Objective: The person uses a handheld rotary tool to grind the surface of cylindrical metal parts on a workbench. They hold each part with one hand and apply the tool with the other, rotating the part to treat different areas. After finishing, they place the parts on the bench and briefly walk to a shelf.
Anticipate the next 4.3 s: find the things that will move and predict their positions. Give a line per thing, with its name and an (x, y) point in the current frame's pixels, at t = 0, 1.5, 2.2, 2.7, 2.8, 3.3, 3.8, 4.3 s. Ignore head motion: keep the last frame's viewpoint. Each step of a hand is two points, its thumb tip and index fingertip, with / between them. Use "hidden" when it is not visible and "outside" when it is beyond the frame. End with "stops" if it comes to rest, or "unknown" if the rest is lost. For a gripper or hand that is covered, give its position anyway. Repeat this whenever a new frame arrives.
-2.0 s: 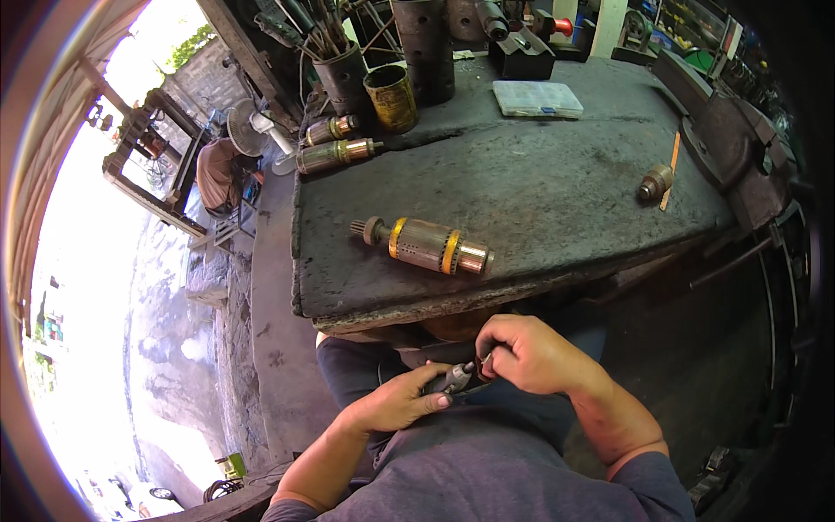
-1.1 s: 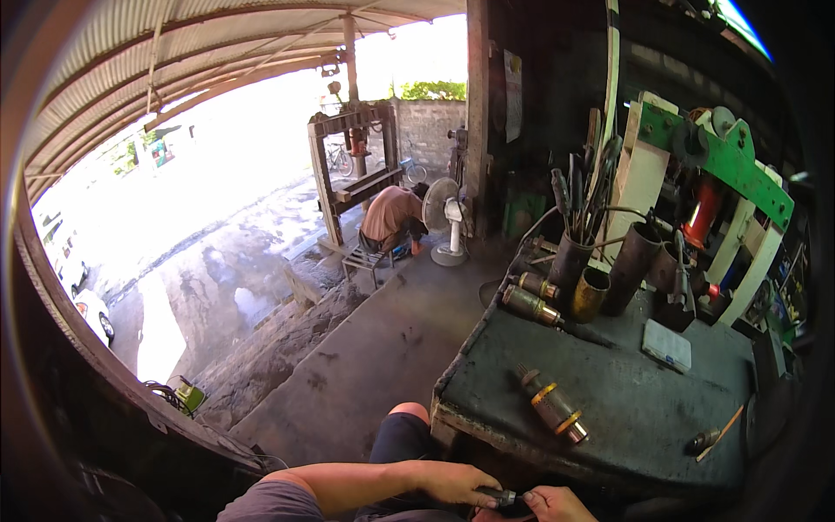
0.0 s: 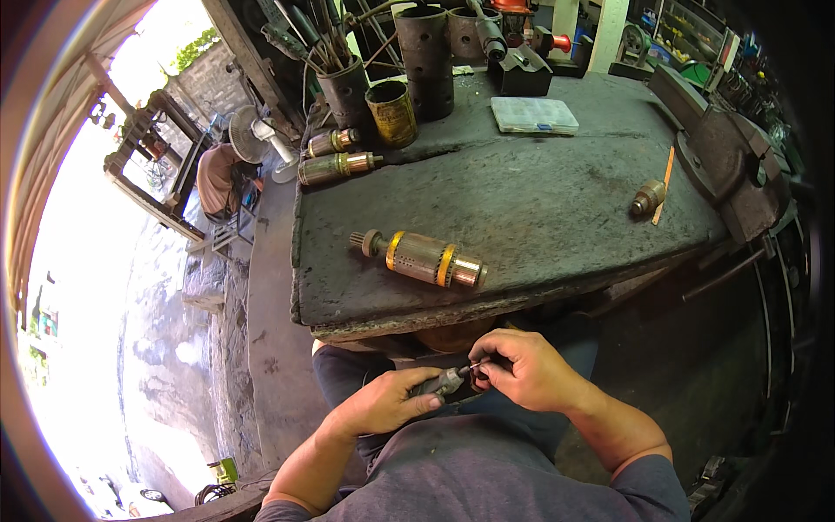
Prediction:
gray handheld rotary tool: (438, 385) (443, 393) (453, 391) (445, 393) (448, 391) (418, 367) (326, 378) (289, 276)
left hand: (442, 403)/(444, 373) (451, 414)/(454, 381) (457, 414)/(463, 384) (445, 426)/(449, 395) (445, 425)/(448, 395) (424, 390)/(419, 347) (299, 356)/(328, 332) (313, 236)/(299, 241)
right hand: (482, 360)/(473, 357) (477, 390)/(477, 383) (487, 392)/(489, 385) (475, 395)/(483, 389) (476, 393)/(485, 386) (464, 365)/(457, 308) (486, 397)/(486, 355) (511, 397)/(512, 360)

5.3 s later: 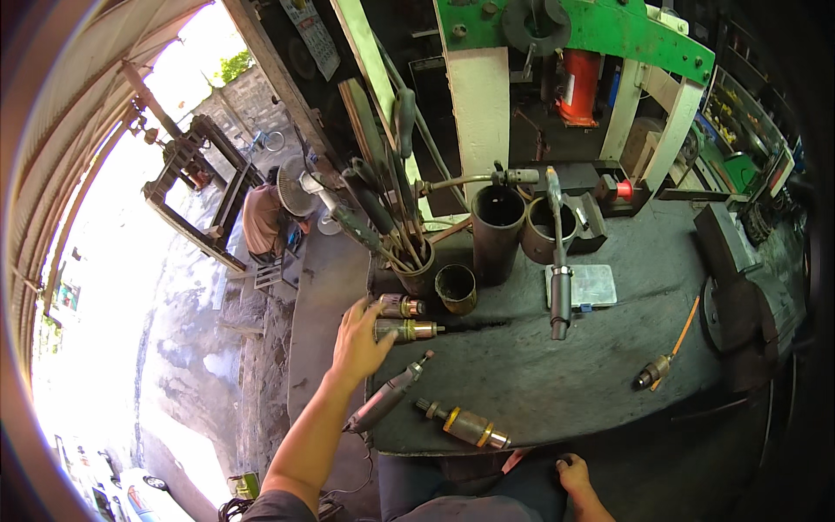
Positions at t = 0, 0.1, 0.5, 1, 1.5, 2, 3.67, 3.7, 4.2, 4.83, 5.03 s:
short metal motor armature: (399, 307) (402, 308) (404, 314) (406, 330) (418, 325) (496, 333) (682, 292) (682, 291) (682, 291) hidden hidden
long olive-gray motor armature: (406, 331) (406, 331) (410, 342) (406, 354) (419, 350) (505, 357) (691, 311) (691, 315) (691, 315) hidden hidden
left hand: (397, 330)/(380, 304) (393, 308)/(379, 285) (410, 323)/(399, 299) (404, 371)/(398, 315) (408, 364)/(423, 315) (486, 373)/(489, 308) (666, 330)/(672, 288) (669, 334)/(675, 294) (601, 502)/(617, 493) (664, 450)/(667, 441) (699, 451)/(702, 442)
right hand: (556, 460)/(561, 459) (566, 475)/(573, 469) (581, 502)/(584, 501) (577, 478)/(583, 472) (574, 484)/(578, 482) outside outside outside outside outside outside

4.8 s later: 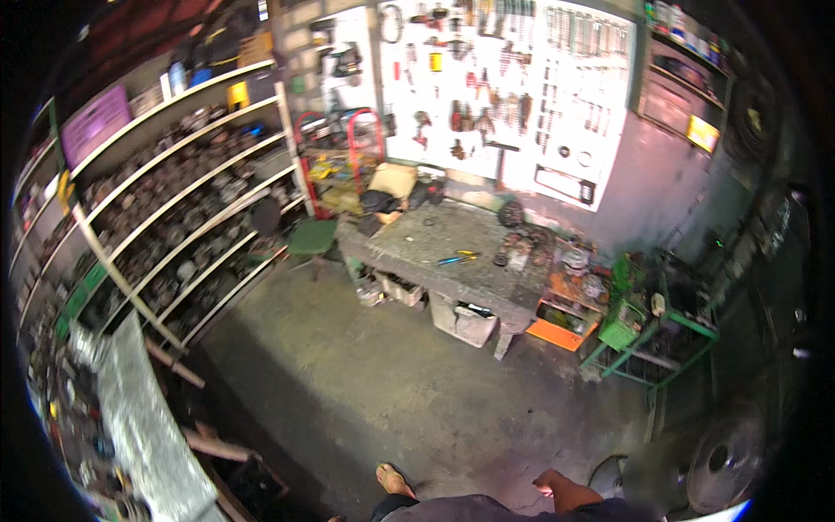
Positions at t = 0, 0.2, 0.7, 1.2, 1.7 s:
left hand: outside/(343, 519) (320, 470)/(311, 464) (294, 397)/(287, 397) (290, 353)/(287, 354) (245, 320)/(247, 322)
right hand: (526, 485)/(535, 493) (491, 472)/(496, 479) (461, 418)/(466, 423) (411, 329)/(403, 321) (334, 272)/(338, 270)

